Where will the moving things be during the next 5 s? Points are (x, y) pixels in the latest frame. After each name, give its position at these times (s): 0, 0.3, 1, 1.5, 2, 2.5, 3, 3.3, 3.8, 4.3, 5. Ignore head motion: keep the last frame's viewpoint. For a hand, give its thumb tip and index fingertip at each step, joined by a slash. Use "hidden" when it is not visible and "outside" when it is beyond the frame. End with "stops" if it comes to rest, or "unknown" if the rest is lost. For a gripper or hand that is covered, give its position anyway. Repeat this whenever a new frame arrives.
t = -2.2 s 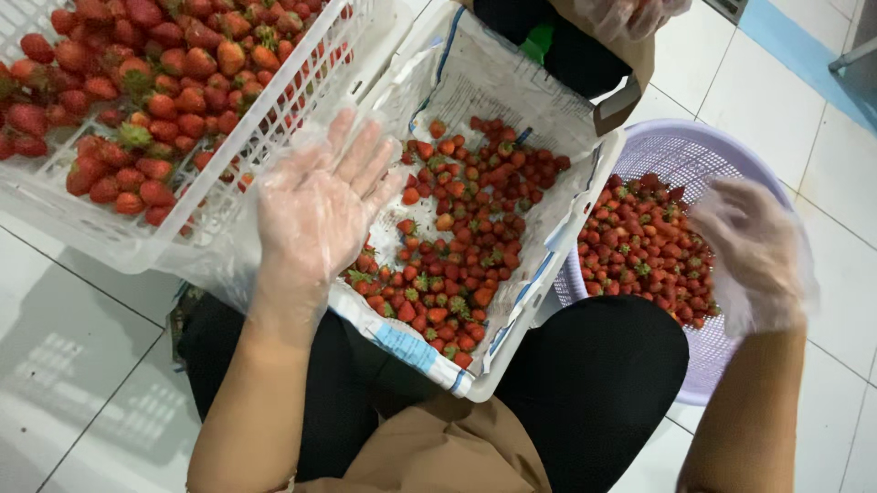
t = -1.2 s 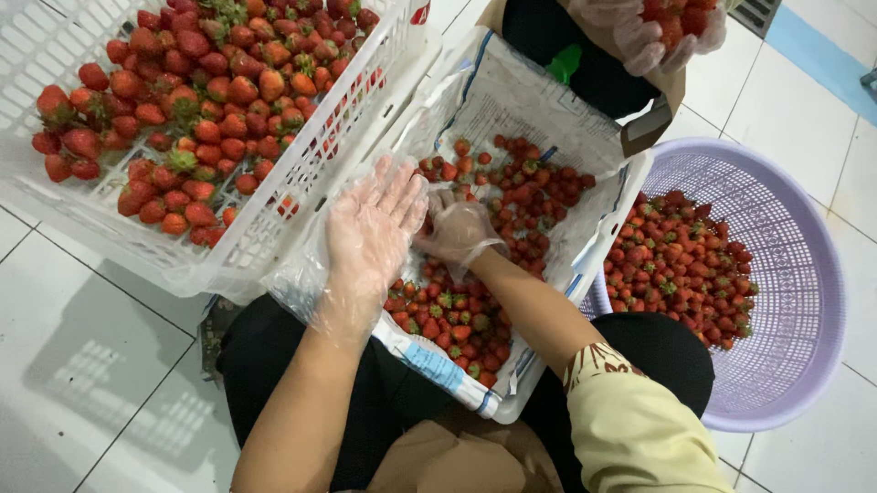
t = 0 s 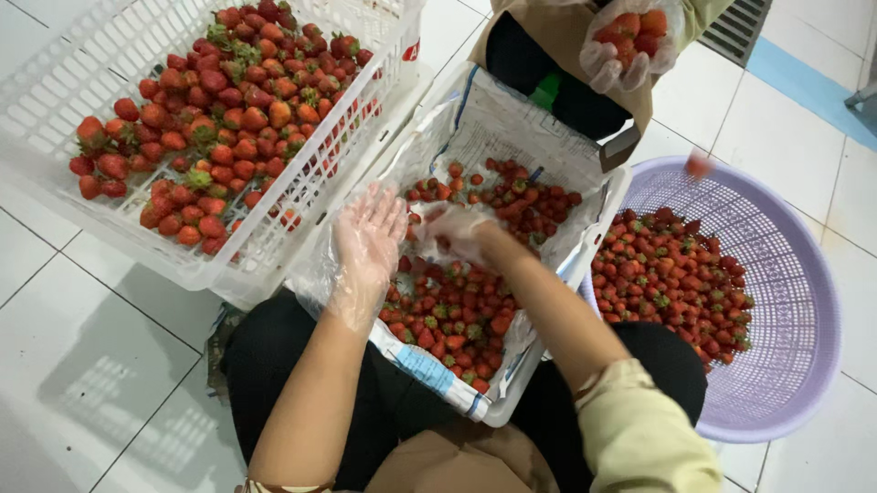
large orange-red strawberry: hidden (449, 207) (443, 251) (463, 241) (470, 238) (487, 228) (501, 232) (504, 233) (501, 232) (506, 263) (526, 296)
bright red strawberry: hidden hidden (421, 240) (427, 240) (426, 244) (425, 244) (437, 248) stops
left hand: (356, 200)/(379, 182) (399, 208)/(435, 196) (392, 216)/(425, 192) (387, 217)/(429, 190) (389, 214)/(431, 190) (388, 219)/(427, 193) (396, 225)/(442, 198) (394, 222)/(435, 193) (396, 219)/(438, 191) (401, 224)/(440, 193) (405, 224)/(446, 191)
right hand: (422, 239)/(426, 221) (425, 235)/(435, 207) (457, 271)/(460, 237) (470, 264)/(461, 231) (486, 241)/(486, 221) (503, 202)/(481, 197) (496, 210)/(477, 200) (503, 205)/(476, 190) (508, 194)/(474, 192) (544, 269)/(495, 234) (556, 288)/(495, 253)

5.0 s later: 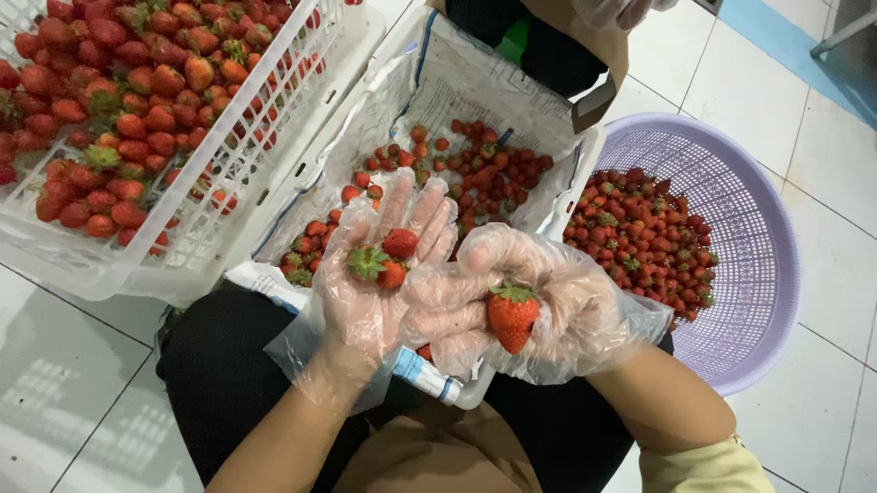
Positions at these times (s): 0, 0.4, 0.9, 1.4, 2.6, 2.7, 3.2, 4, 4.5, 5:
large orange-red strawberry: (513, 316) (495, 296) (485, 228) (359, 140) (261, 135) (283, 121) (300, 116) (450, 229) (457, 263) (502, 264)
bright red strawberry: (400, 244) (411, 255) (422, 268) (410, 257) (413, 249) (413, 248) (403, 249) (394, 262) (417, 269) (478, 225)
strawberry with a large green leafy cap: (366, 263) (390, 268) (389, 273) (384, 259) (392, 251) (391, 248) (384, 251) (365, 274) (378, 278) (364, 275)
small orange-red strawberry: (391, 275) (398, 284) (406, 294) (402, 280) (407, 270) (407, 269) (400, 272) (385, 294) (399, 300) (388, 295)
left hand: (363, 221)/(412, 175) (389, 234)/(428, 213) (389, 237)/(430, 222) (376, 237)/(402, 216) (382, 229)/(397, 220) (381, 229)/(396, 219) (378, 229)/(391, 224) (351, 235)/(402, 197) (371, 245)/(425, 210) (359, 234)/(415, 198)
right hand: (550, 307)/(474, 262) (518, 328)/(478, 253) (484, 223)/(479, 191) (372, 142)/(374, 109) (255, 152)/(253, 120) (283, 143)/(286, 116) (326, 109)/(305, 88) (489, 230)/(455, 197) (431, 298)/(395, 249) (511, 230)/(455, 215)

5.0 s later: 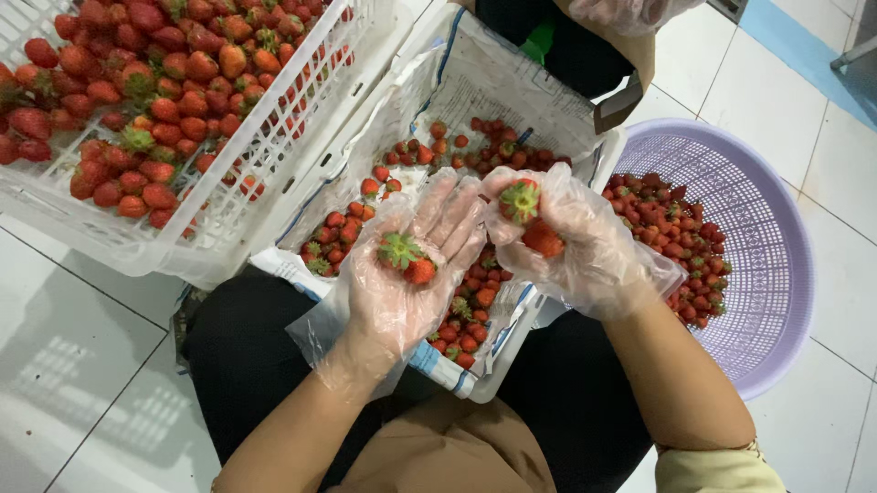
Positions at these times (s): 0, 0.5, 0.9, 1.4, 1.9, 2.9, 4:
large orange-red strawberry: (541, 238) (493, 264) (505, 240) (495, 246) (500, 250) (503, 255) (497, 259)
bright red strawberry: (519, 200) (492, 213) (473, 222) (468, 226) (460, 225) (478, 242) hidden
strawberry with a large green leafy cap: (397, 251) (401, 235) (400, 230) (398, 232) (396, 233) (398, 234) (415, 232)
left hand: (394, 209)/(448, 177) (385, 200)/(434, 169) (412, 216)/(433, 181) (390, 208)/(431, 184) (382, 200)/(429, 186) (385, 203)/(433, 175) (357, 194)/(401, 154)
right hand: (555, 204)/(494, 191) (454, 232)/(447, 229) (495, 194)/(458, 199) (489, 192)/(455, 197) (483, 202)/(447, 196) (522, 184)/(468, 225) (458, 195)/(454, 212)

